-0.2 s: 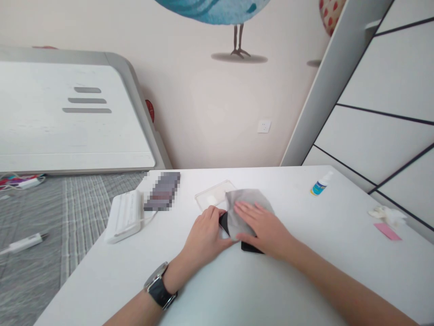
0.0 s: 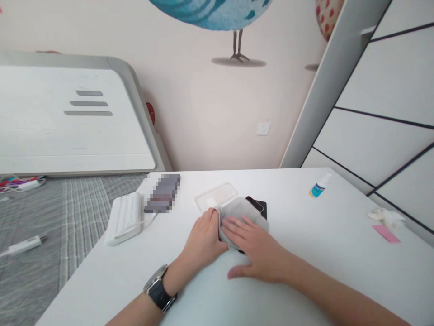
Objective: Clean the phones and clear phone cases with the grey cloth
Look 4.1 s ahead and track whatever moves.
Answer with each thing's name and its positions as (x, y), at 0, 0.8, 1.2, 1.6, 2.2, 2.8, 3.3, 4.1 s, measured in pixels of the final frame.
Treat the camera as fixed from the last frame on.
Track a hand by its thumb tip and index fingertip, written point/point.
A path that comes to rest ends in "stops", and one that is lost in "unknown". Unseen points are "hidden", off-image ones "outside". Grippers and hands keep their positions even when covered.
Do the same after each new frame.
grey cleaning cloth: (241, 217) (240, 219) (240, 219) (240, 218) (252, 203) (240, 219) (241, 212) (241, 214)
left hand: (224, 237)/(224, 223) (227, 236)/(224, 224) (226, 236)/(224, 223) (225, 235)/(223, 225) (234, 236)/(226, 219) (224, 236)/(224, 223) (229, 235)/(225, 221) (229, 235)/(223, 222)
right hand: (229, 271)/(224, 221) (230, 268)/(223, 221) (229, 272)/(222, 223) (228, 272)/(221, 224) (236, 232)/(241, 202) (227, 272)/(220, 227) (229, 243)/(227, 213) (234, 257)/(225, 219)

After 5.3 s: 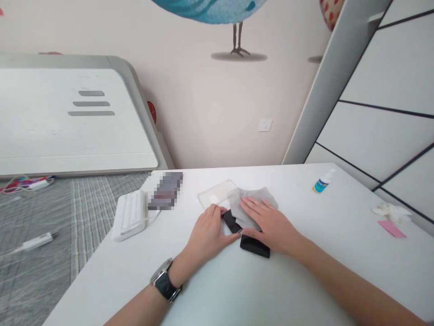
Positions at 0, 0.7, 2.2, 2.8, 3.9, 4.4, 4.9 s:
grey cleaning cloth: (251, 206) (243, 215) (254, 202) (248, 204) (245, 207) stops
left hand: (237, 233)/(228, 217) (229, 231)/(226, 221) (237, 233)/(227, 216) (237, 221)/(231, 218) (228, 227)/(228, 230) (230, 226)/(230, 226) (231, 223)/(229, 225)
right hand: (237, 237)/(237, 207) (229, 261)/(224, 218) (250, 213)/(242, 201) (251, 214)/(240, 212) (245, 214)/(240, 191) (245, 216)/(245, 189) (244, 217)/(248, 187)

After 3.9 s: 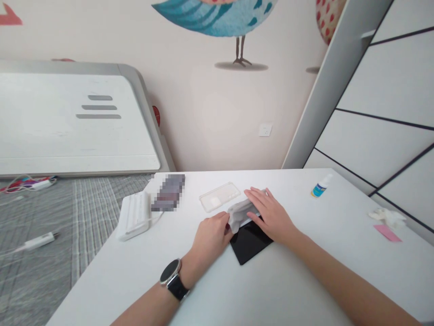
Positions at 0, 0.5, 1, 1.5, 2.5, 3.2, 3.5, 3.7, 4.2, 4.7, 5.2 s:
grey cleaning cloth: (245, 209) (245, 211) (243, 211) (246, 208) (242, 206) (236, 215) (237, 214) (245, 205) (255, 197) (251, 203) (237, 210)
lilac phone with black screen: (243, 216) (244, 216) (243, 216) (244, 213) (242, 212) (243, 208) (243, 208) (242, 209) (243, 209) (243, 211) (242, 205)
left hand: (229, 229)/(229, 231) (231, 227)/(231, 228) (232, 225)/(230, 227) (230, 226)/(232, 228) (232, 223)/(231, 228) (230, 223)/(233, 220) (231, 223)/(231, 224) (232, 222)/(230, 229) (233, 222)/(229, 232) (233, 223)/(229, 231) (229, 224)/(231, 227)
right hand: (245, 216)/(241, 193) (246, 217)/(246, 191) (245, 219)/(248, 190) (238, 230)/(238, 199) (241, 226)/(237, 198) (239, 233)/(231, 204) (238, 235)/(233, 204) (245, 218)/(241, 194) (250, 210)/(248, 189) (245, 219)/(243, 195) (236, 236)/(231, 204)

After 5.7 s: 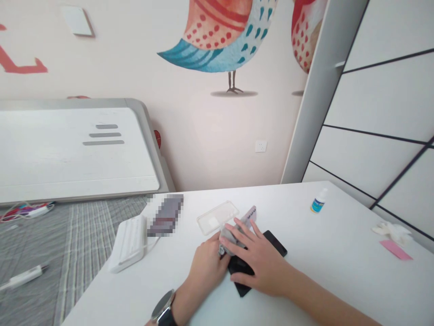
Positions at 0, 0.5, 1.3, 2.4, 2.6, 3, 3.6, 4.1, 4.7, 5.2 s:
grey cleaning cloth: (231, 235) (232, 235) (243, 225) (240, 230) (245, 224) (236, 235) (242, 226) (240, 229) (233, 236) (243, 226)
left hand: (228, 248)/(233, 247) (229, 246)/(234, 246) (231, 245)/(229, 255) (231, 246)/(231, 254) (232, 246)/(229, 257) (230, 246)/(235, 246) (231, 246)/(228, 256) (231, 247)/(230, 254) (231, 246)/(233, 244) (232, 245)/(229, 255)
right hand: (232, 274)/(221, 237) (233, 271)/(222, 235) (242, 246)/(237, 216) (243, 246)/(234, 223) (248, 234)/(245, 214) (243, 253)/(230, 231) (251, 233)/(243, 216) (251, 234)/(240, 218) (245, 250)/(228, 231) (249, 239)/(239, 217)

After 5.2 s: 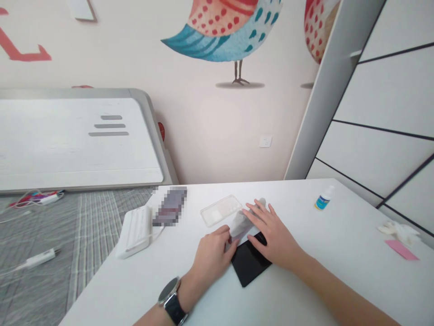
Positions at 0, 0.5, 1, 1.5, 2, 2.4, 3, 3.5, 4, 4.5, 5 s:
grey cleaning cloth: (245, 220) (237, 220) (240, 222) (239, 235) (246, 237) (263, 209) (254, 224) (254, 220) (239, 227) (240, 202) (249, 213)
lilac phone with black screen: (241, 228) (234, 232) (236, 236) (239, 238) (248, 239) (246, 222) (240, 232) (242, 230) (236, 232) (231, 222) (242, 228)
left hand: (235, 238)/(231, 248) (230, 229)/(233, 234) (230, 230)/(234, 235) (236, 241)/(243, 239) (247, 243)/(251, 242) (238, 230)/(242, 224) (240, 236)/(245, 231) (238, 235)/(243, 233) (237, 233)/(239, 242) (228, 220)/(232, 221) (233, 222)/(239, 222)
right hand: (251, 233)/(242, 211) (246, 248)/(244, 214) (243, 251)/(248, 215) (248, 258)/(239, 230) (257, 244)/(247, 231) (270, 213)/(265, 203) (260, 227)/(247, 214) (234, 258)/(241, 212) (226, 279)/(231, 224) (231, 265)/(231, 218) (236, 248)/(234, 213)

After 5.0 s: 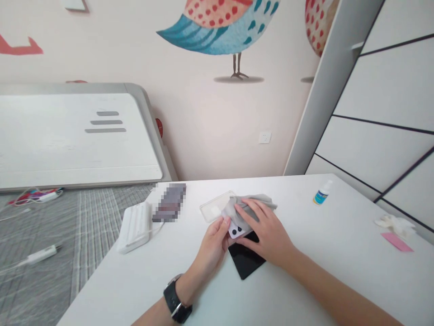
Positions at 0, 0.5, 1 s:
grey cleaning cloth: (248, 208) (235, 224) (236, 220)
lilac phone with black screen: (241, 223) (258, 220) (258, 233)
left hand: (232, 217)/(238, 217) (214, 208)/(223, 207) (227, 214)/(248, 220)
right hand: (235, 243)/(233, 208) (254, 216)/(254, 221) (254, 218)/(252, 207)

